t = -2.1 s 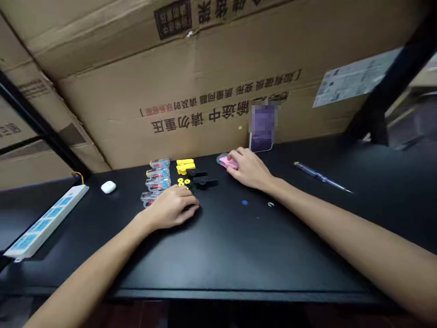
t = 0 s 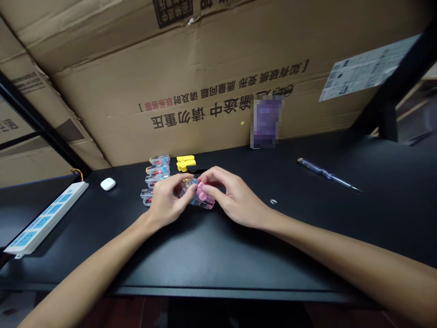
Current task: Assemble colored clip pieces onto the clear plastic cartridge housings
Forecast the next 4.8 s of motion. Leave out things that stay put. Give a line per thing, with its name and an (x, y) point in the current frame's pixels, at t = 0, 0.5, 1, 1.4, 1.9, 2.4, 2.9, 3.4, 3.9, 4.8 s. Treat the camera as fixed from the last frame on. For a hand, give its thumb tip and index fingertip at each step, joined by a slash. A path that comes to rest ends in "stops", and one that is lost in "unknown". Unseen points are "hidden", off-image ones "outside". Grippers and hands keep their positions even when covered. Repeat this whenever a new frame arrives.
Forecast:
pink plastic clip: (206, 194) (207, 192) (207, 190) (209, 179) (217, 179) (214, 182) (215, 189) (206, 193) (209, 183) (202, 186)
clear cartridge housing with pink end: (195, 194) (197, 194) (195, 194) (192, 186) (176, 187) (179, 232) (159, 223) (154, 222) (147, 219) (147, 219)
left hand: (196, 184)/(195, 179) (196, 183)/(197, 177) (194, 181)/(196, 176) (185, 178)/(191, 168) (172, 161)/(174, 166) (195, 209)/(195, 210) (178, 202)/(186, 192) (182, 191)/(185, 190) (202, 184)/(208, 180) (195, 186)/(200, 185)
right hand: (202, 183)/(201, 188) (204, 183)/(203, 185) (203, 181)/(205, 183) (211, 170)/(216, 171) (216, 168)/(219, 172) (211, 175)/(214, 179) (210, 176)/(214, 179) (204, 178)/(210, 181) (210, 172)/(206, 170) (203, 184)/(197, 178)

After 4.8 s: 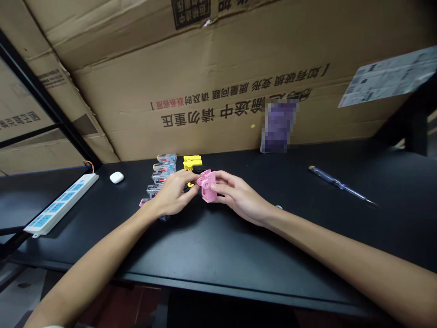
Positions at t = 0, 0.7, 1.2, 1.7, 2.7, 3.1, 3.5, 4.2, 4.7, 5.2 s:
pink plastic clip: (208, 186) (213, 183) (221, 181) (219, 179) (217, 176) (221, 175) (217, 190) (217, 198) (214, 201) (211, 198)
small pink disc: hidden hidden hidden hidden (200, 183) (191, 187) (189, 197) (189, 197) (190, 197) (194, 196)
left hand: (200, 185)/(206, 185) (191, 187)/(197, 185) (193, 182)/(198, 180) (189, 176)/(197, 167) (204, 184)/(196, 187) (197, 188)/(196, 189) (192, 180)/(189, 188) (190, 182)/(184, 190) (192, 197)/(191, 198) (194, 198)/(194, 197)
right hand: (209, 184)/(203, 178) (209, 186)/(209, 183) (217, 175)/(219, 179) (215, 175)/(213, 174) (209, 176)/(212, 171) (215, 179)/(216, 169) (212, 192)/(213, 192) (212, 201)/(211, 200) (210, 204)/(210, 203) (205, 200)/(205, 198)

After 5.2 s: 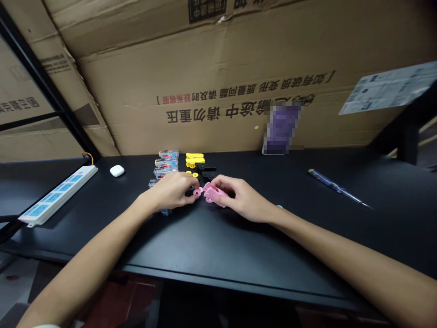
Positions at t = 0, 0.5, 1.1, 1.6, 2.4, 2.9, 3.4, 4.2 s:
pink plastic clip: (214, 194) (215, 192) (215, 191) (214, 187) (220, 185) (222, 183) (221, 183) (222, 179)
small pink disc: (201, 190) (201, 190) (201, 190) (201, 190) (201, 190) (201, 190) (203, 194) (206, 201)
small pink disc: (197, 192) (198, 190) (200, 187) (205, 183) hidden hidden hidden hidden
left hand: (196, 194)/(196, 193) (197, 190)/(195, 188) (200, 190)/(196, 191) (205, 181)/(204, 183) (192, 173)/(178, 179) (200, 184)/(191, 191) (203, 193)/(201, 193) (207, 202)/(212, 202)
right hand: (209, 196)/(208, 195) (214, 191)/(207, 191) (215, 190)/(206, 187) (215, 186)/(206, 179) (214, 182)/(212, 182) (217, 177)/(212, 180) (215, 180)/(212, 179) (218, 173)/(213, 172)

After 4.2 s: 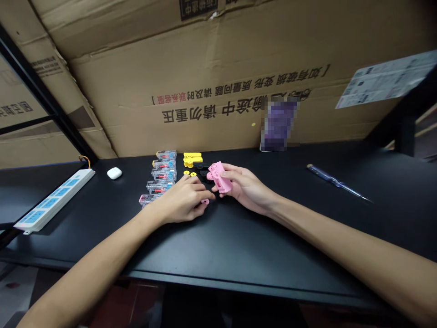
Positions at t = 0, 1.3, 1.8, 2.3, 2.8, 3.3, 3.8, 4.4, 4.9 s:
pink plastic clip: (220, 178) (221, 181) (220, 185) (217, 187) (223, 181) (223, 180) (233, 177) (209, 206) (214, 200)
clear cartridge housing with pink end: (149, 200) (149, 200) (149, 200) (149, 200) (149, 200) (173, 220) (179, 217) (189, 200) (196, 199)
small pink disc: (205, 201) (201, 189) (208, 186) (208, 186) hidden hidden hidden hidden hidden
left hand: (206, 201)/(211, 201) (200, 191)/(215, 184) (208, 189)/(216, 179) (210, 188)/(213, 182) (190, 183)/(187, 184) (202, 192)/(196, 199) (210, 199)/(190, 207) (198, 180)/(188, 188) (205, 180)/(201, 185)
right hand: (216, 172)/(211, 171) (215, 176)/(210, 174) (209, 181)/(209, 176) (211, 183)/(209, 177) (210, 179)/(212, 171) (212, 179)/(214, 171) (228, 171)/(224, 163) (201, 212)/(198, 203) (201, 197)/(203, 202)

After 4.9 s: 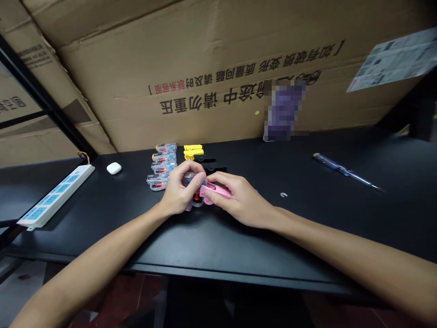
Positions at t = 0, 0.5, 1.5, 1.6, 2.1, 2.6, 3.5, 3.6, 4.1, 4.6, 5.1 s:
pink plastic clip: (216, 192) (213, 192) (228, 176) (230, 167) (233, 145) stops
clear cartridge housing with pink end: (197, 192) (199, 199) (218, 169) (220, 161) (224, 143) stops
black plastic clip: (216, 169) (216, 169) (216, 169) (216, 169) (216, 169) (215, 169) (202, 180) (202, 179) (206, 178) (204, 182) (215, 180)
left hand: (206, 172)/(202, 177) (209, 172)/(208, 181) (211, 173)/(212, 153) (209, 173)/(212, 157) (213, 191)/(218, 193) (192, 182)/(194, 178) (191, 183)/(189, 174) (191, 183)/(188, 178) (193, 178)/(189, 180) (197, 175)/(198, 178) (203, 175)/(202, 180)
right hand: (203, 190)/(204, 195) (202, 189)/(207, 196) (222, 155)/(217, 164) unknown

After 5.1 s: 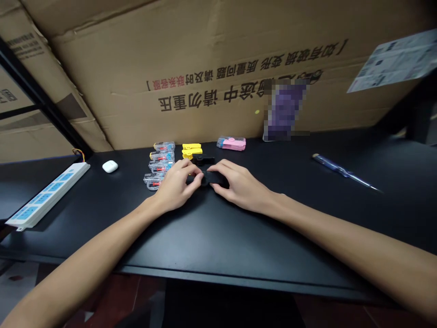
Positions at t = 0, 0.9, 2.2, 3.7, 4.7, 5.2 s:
black plastic clip: (215, 179) (221, 180) (238, 171) (226, 180) (224, 180) (219, 176)
clear cartridge housing: (154, 181) (154, 181) (154, 181) (169, 180) (196, 179) (201, 179)
left hand: (201, 174)/(200, 179) (211, 174)/(205, 178) (206, 199)/(204, 195) (177, 168)/(172, 176) (198, 164)/(201, 163) (204, 164)/(206, 165)
right hand: (213, 183)/(205, 174) (212, 186)/(199, 172) (229, 165)/(227, 161) (209, 175)/(208, 169) (209, 178)/(204, 175) (207, 172)/(205, 177)

